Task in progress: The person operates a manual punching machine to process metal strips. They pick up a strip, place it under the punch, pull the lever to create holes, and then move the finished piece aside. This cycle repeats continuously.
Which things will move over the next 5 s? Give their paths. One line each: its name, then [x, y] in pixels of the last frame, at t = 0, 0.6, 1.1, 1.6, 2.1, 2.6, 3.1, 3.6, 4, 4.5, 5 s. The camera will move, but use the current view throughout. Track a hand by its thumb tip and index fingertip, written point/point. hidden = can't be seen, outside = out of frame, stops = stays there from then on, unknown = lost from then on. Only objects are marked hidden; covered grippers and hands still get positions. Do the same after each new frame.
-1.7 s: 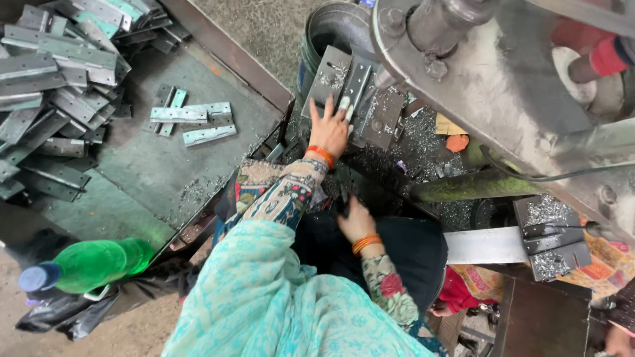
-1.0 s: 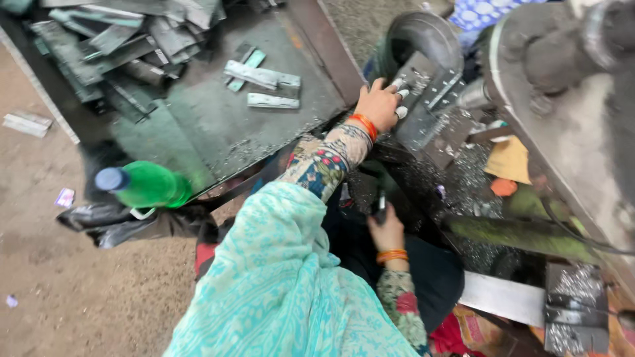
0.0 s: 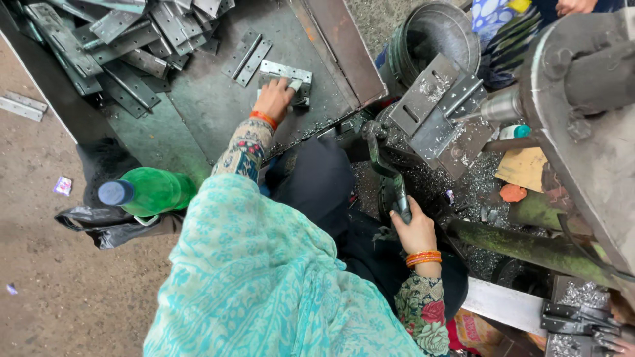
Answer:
dark metal lever handle: [400, 196] [412, 205] [426, 206] [450, 236] [499, 333] stops
steel hinge with holes: [280, 85] [285, 106] [287, 113] [360, 135] [433, 272] [434, 315] [418, 312] [398, 292] [388, 276] [394, 280] [388, 275]
left hand: [286, 107]/[289, 96] [280, 118]/[288, 108] [275, 124]/[269, 90] [329, 112]/[314, 72] [371, 207]/[376, 181] [375, 231]/[381, 210] [358, 230]/[364, 207] [344, 223]/[349, 196] [342, 217]/[349, 192] [345, 218]/[354, 197] [341, 215]/[353, 195]
right hand: [391, 213]/[409, 197] [387, 213]/[404, 196] [382, 203]/[394, 194] [381, 201]/[407, 179] [385, 250]/[410, 228] [388, 287]/[399, 261] [382, 299]/[391, 271] [369, 285]/[379, 258] [361, 272]/[371, 248] stops

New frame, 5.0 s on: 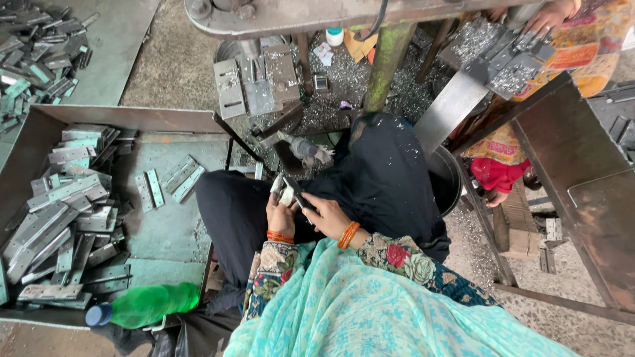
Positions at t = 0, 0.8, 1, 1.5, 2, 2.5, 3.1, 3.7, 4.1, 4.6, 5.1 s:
dark metal lever handle: [300, 148] [300, 148] [300, 148] [300, 148] [300, 148] [300, 148] [300, 148] [294, 136] [291, 130] [287, 123] [290, 130]
steel hinge with holes: [294, 191] [291, 187] [296, 191] [298, 192] [297, 188] [297, 186] [299, 168] [288, 135] [280, 107] [283, 99] [287, 100]
left hand: [286, 200]/[281, 182] [287, 199]/[280, 182] [290, 199]/[284, 182] [293, 200]/[290, 184] [295, 197]/[290, 180] [294, 193]/[286, 178] [294, 176]/[285, 160] [274, 131]/[262, 119] [278, 123]/[267, 106] [287, 125]/[282, 117] [287, 122]/[285, 113]
right hand: [304, 210]/[301, 194] [307, 205]/[302, 188] [308, 207]/[304, 191] [309, 209]/[306, 192] [309, 206]/[305, 188] [309, 200]/[304, 184] [312, 181]/[304, 164] [303, 141]/[298, 140] [294, 124]/[291, 126] [315, 166]/[318, 141] [318, 168]/[325, 152]

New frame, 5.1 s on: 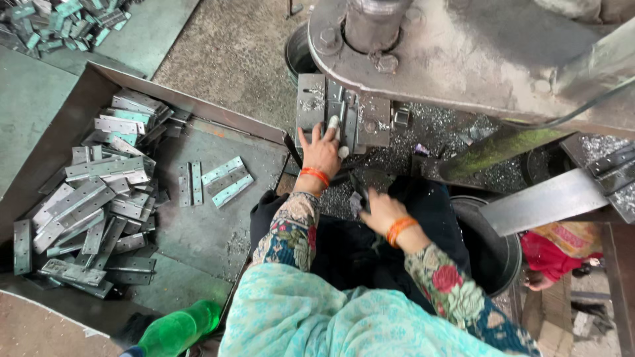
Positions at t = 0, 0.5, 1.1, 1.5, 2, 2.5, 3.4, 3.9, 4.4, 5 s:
steel hinge with holes: [343, 121] [344, 114] [345, 115] [347, 103] [346, 105] [347, 103] [346, 88] [343, 90] [341, 83] [341, 122]
left hand: [337, 148]/[337, 135] [338, 145]/[338, 137] [343, 144]/[341, 136] [342, 138]/[341, 131] [342, 132]/[341, 126] [342, 130]/[342, 125] [346, 122]/[345, 115] [343, 109]/[336, 92] [342, 108]/[337, 100] [338, 148]/[336, 135]
right hand: [363, 212]/[372, 193] [367, 217]/[374, 196] [365, 217]/[376, 198] [366, 209]/[375, 189] [365, 212]/[376, 196] [370, 214]/[377, 189] [368, 217]/[378, 195] [366, 211]/[374, 187] [365, 212]/[374, 186] [365, 202]/[373, 179]

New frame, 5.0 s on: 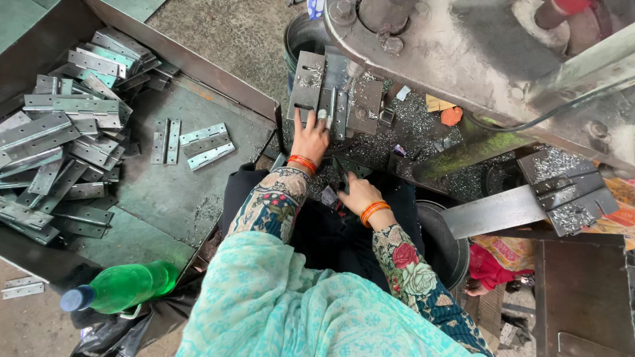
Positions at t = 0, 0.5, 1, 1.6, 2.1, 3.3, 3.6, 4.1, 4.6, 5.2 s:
dark metal lever handle: [343, 177] [356, 193] [356, 193] [348, 186] [350, 180] [348, 187] [344, 203] [339, 184] stops
steel hinge with holes: [332, 112] [333, 117] [337, 119] [336, 107] [337, 95] [339, 82] [340, 74] [333, 74] stops
steel hinge with holes: [204, 140] [204, 140] [204, 140] [204, 140] [204, 140] [204, 140] [204, 140] [204, 140] [204, 140] [239, 110]
left hand: [324, 136]/[325, 123] [327, 116]/[318, 112] [325, 114]/[318, 95] [328, 141]/[328, 129] [331, 120]/[329, 119] [337, 117]/[332, 110] [342, 110]/[336, 104] [234, 152]/[229, 146] [202, 144]/[179, 138] [236, 121]/[243, 110]
right hand: [340, 193]/[350, 173] [359, 152]/[369, 136] [351, 148]/[349, 136] [344, 211]/[355, 184] [348, 197]/[357, 174] [347, 201]/[354, 176] [339, 217]/[351, 190] [344, 200]/[349, 176] stops

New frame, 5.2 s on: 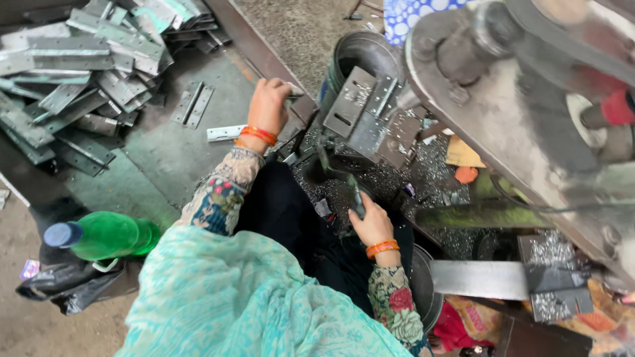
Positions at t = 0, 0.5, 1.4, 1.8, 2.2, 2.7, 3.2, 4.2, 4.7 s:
dark metal lever handle: [356, 198] [356, 201] [359, 205] [350, 209] [356, 202] [358, 201] [349, 213] stops
steel hinge with holes: [289, 94] [361, 142] [374, 124] [372, 127] [375, 119] [376, 116] [379, 115] [386, 103] [387, 101]
left hand: [279, 103]/[290, 95] [347, 159]/[357, 150] [361, 145]/[359, 138] [355, 155]/[354, 145] [361, 141]/[360, 135] [363, 141]/[359, 135] [365, 141]/[362, 138] [372, 134]/[369, 127] [373, 129]/[368, 123]
right hand: [351, 211]/[361, 192] [348, 214]/[362, 193] [351, 218]/[366, 199] [341, 224]/[360, 205] [349, 215]/[366, 197] [351, 210]/[364, 198] [339, 225]/[355, 211] [340, 221]/[357, 203] [342, 223]/[359, 204]

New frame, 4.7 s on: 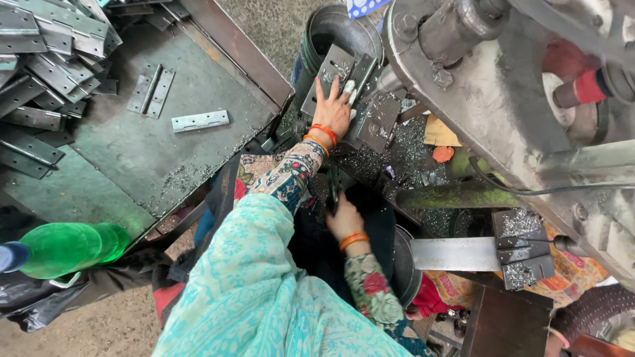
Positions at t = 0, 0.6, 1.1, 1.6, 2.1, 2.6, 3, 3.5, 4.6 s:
dark metal lever handle: [332, 196] [338, 188] [337, 185] [348, 200] [348, 200] [344, 174] [339, 186] [333, 195] [337, 178]
steel hinge with holes: [364, 80] [353, 98] [343, 116] [355, 129] [347, 124] [346, 117] [350, 115] [351, 108] [352, 103]
left hand: [351, 112]/[346, 104] [340, 127]/[335, 123] [331, 139]/[328, 132] [344, 119]/[340, 111] [331, 105]/[327, 85] [333, 145]/[330, 130] [334, 141]/[333, 128] [336, 138]/[335, 125] [339, 125]/[337, 118]
right hand: [325, 210]/[341, 190] [333, 201]/[345, 185] [330, 197]/[342, 181] [372, 151]/[380, 140] [354, 152]/[359, 140] [340, 184]/[351, 165] [333, 199]/[349, 178] [327, 210]/[341, 194] [333, 192]/[346, 180]

